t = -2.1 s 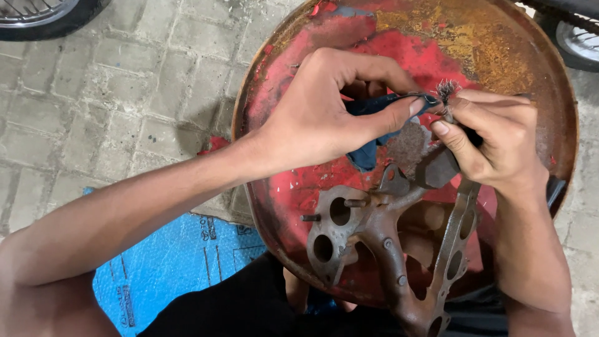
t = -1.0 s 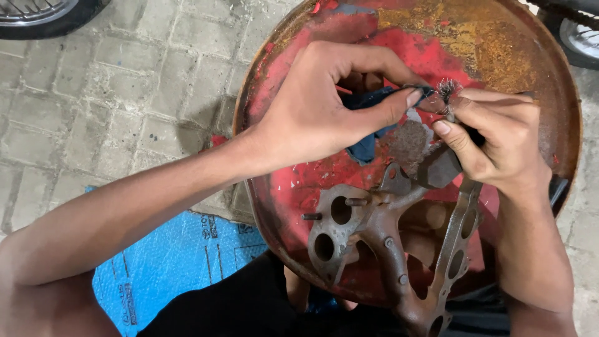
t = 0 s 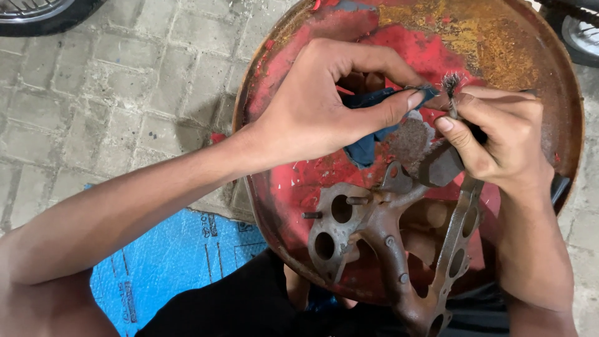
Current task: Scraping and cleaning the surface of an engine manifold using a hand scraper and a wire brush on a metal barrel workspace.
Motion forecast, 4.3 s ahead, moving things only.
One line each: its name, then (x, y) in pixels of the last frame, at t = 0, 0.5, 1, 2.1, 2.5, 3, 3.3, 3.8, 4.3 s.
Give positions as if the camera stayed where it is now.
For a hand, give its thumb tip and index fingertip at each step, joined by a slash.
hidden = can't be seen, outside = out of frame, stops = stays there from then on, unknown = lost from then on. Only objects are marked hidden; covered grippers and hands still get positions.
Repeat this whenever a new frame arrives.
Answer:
left hand: (420, 96)/(423, 107) (419, 95)/(424, 103) (414, 88)/(420, 95) (421, 92)/(422, 101) (418, 88)/(420, 98) (419, 93)/(421, 102) (419, 95)/(421, 102) (419, 97)/(418, 103) (416, 93)/(410, 102)
right hand: (436, 114)/(453, 125) (438, 114)/(450, 123) (437, 115)/(462, 130) (438, 116)/(452, 122) (436, 116)/(461, 128) (438, 113)/(461, 129) (437, 114)/(458, 128) (434, 114)/(449, 124) (434, 115)/(439, 117)

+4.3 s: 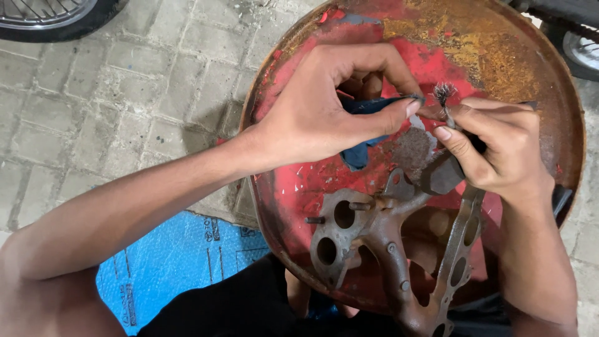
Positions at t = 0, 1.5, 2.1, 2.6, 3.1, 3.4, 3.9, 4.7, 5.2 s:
blue cloth rag: (357, 150) (365, 130) (365, 141) (365, 139) (372, 133) (370, 139) (364, 130) (364, 134) (361, 134)
small wire brush: (447, 110) (445, 110) (442, 109) (434, 104) (429, 96) (436, 92) (428, 93) stops
dark flat hand scraper: (474, 144) (473, 141) (470, 141) (466, 141) (462, 138) (464, 138) (461, 137) stops
left hand: (417, 102)/(411, 110) (398, 71)/(416, 97) (417, 97)/(412, 103) (405, 93)/(406, 93) (398, 91)/(406, 78) (397, 101)/(409, 92) (393, 82)/(405, 82) (404, 96)/(403, 89) (403, 99)/(404, 85)
right hand: (435, 124)/(440, 126) (431, 120)/(444, 127) (428, 120)/(434, 120) (424, 120)/(431, 122) (421, 114)/(427, 104) (425, 112)/(428, 99) (420, 111)/(429, 102) (420, 109)/(431, 105) (426, 104)/(430, 91)

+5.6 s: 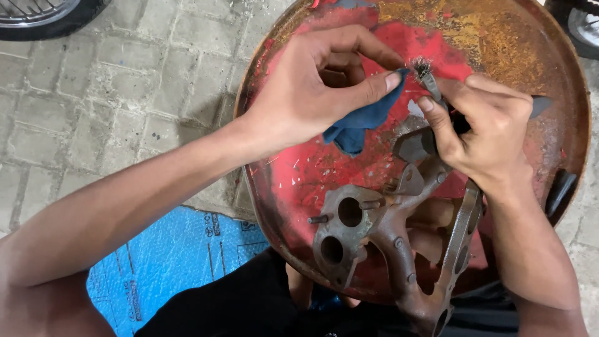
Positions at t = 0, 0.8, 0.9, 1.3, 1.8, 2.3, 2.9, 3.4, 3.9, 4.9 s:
blue cloth rag: (358, 119) (351, 124) (349, 122) (352, 123) (350, 79) (352, 133) (350, 116) (387, 88) (392, 87) (387, 107)
small wire brush: (431, 85) (426, 87) (426, 86) (426, 84) (436, 99) (445, 80) (428, 97) (429, 86) (441, 74) (430, 77)
dark flat hand scraper: (460, 126) (459, 126) (459, 125) (461, 126) (480, 129) (479, 119) (475, 121) (473, 117) (474, 116) (468, 117)
left hand: (399, 79)/(398, 75) (402, 77)/(401, 74) (401, 76)/(398, 74) (400, 75)/(393, 77) (400, 66)/(386, 67) (361, 119)/(356, 116) (356, 120)/(351, 117) (383, 66)/(365, 83) (389, 70)/(374, 86) (402, 71)/(400, 80)
right hand: (421, 97)/(433, 91) (419, 98)/(431, 93) (419, 99)/(431, 93) (419, 99)/(430, 89) (434, 102)/(437, 89) (439, 97)/(449, 92) (429, 103)/(425, 80) (432, 95)/(434, 80) (439, 87)/(445, 79) (430, 90)/(432, 70)

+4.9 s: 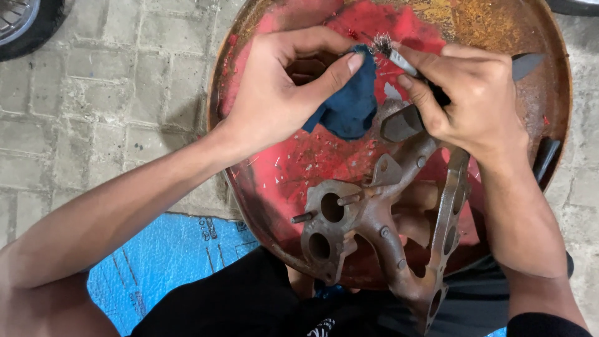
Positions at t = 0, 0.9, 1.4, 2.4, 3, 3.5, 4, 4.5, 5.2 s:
blue cloth rag: (350, 101) (348, 99) (341, 90) (343, 108) (340, 123) (334, 129) (328, 124) (329, 120) (323, 117)
small wire brush: (399, 60) (395, 62) (396, 59) (391, 56) (389, 69) (382, 75) (379, 76) (382, 76) (375, 91)
dark flat hand scraper: (441, 98) (439, 101) (439, 99) (436, 98) (436, 103) (435, 104) (434, 103) (434, 105) (434, 113)
left hand: (360, 62)/(361, 71) (356, 58)/(363, 65) (332, 53)/(360, 59) (347, 59)/(355, 59) (361, 78)/(355, 79) (359, 82)/(347, 86) (357, 89)/(344, 83) (358, 95)/(348, 83) (352, 104)/(343, 93)
right hand: (399, 73)/(400, 52) (395, 78)/(393, 53) (398, 72)/(395, 53) (396, 70)/(391, 47) (398, 79)/(387, 58) (397, 81)/(384, 60) (393, 83)/(384, 63) (393, 86)/(384, 65) (387, 103)/(380, 78)

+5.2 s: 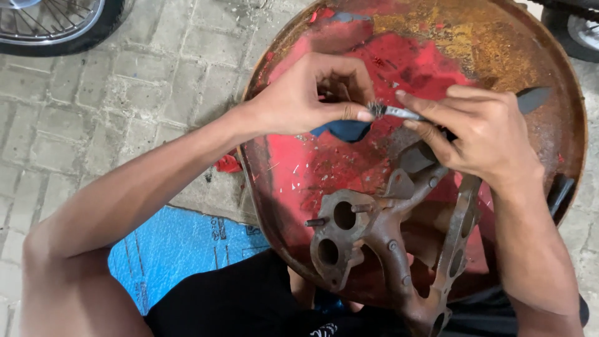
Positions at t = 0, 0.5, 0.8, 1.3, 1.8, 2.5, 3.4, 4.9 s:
blue cloth rag: (345, 128) (332, 131) (308, 126) stops
small wire brush: (395, 111) (386, 119) hidden hidden hidden hidden hidden hidden
dark flat hand scraper: (448, 137) (457, 131) (530, 112) (490, 167) (446, 197) (447, 154) (442, 149) (448, 162)
rusty engine manifold: (388, 239) (388, 239) (391, 240) (387, 235) (380, 249) (372, 229) (376, 225) (376, 222)
left hand: (373, 119)/(366, 109) (340, 122)/(344, 126) (383, 189)/(388, 167) (377, 216)/(364, 212) (370, 203)/(353, 199) (355, 178)/(331, 189) (375, 166)/(350, 174) (377, 166)/(344, 172)
right hand: (405, 124)/(401, 101) (411, 123)/(414, 85) (494, 75)/(515, 103) (469, 150)/(475, 173) (402, 195)/(418, 217) (398, 165)/(403, 181) (395, 166)/(440, 148) (411, 156)/(433, 168)

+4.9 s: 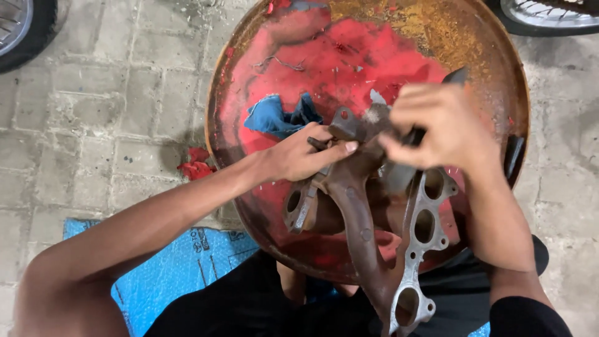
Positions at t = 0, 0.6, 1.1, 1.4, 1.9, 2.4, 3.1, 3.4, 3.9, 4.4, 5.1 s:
dark flat hand scraper: (419, 134) (415, 137) (425, 122) (428, 122) (424, 127) (410, 148) (410, 147) (410, 148) (421, 130) (417, 133) (412, 142)
right hand: (385, 133)/(406, 142) (380, 128)/(413, 137) (387, 119)/(421, 132) (391, 119)/(428, 133) (388, 127)/(418, 140) (380, 137)/(396, 149) (376, 143)/(411, 143) (373, 146)/(409, 147) (382, 128)/(416, 136) (382, 126)/(399, 138) (378, 134)/(406, 142)

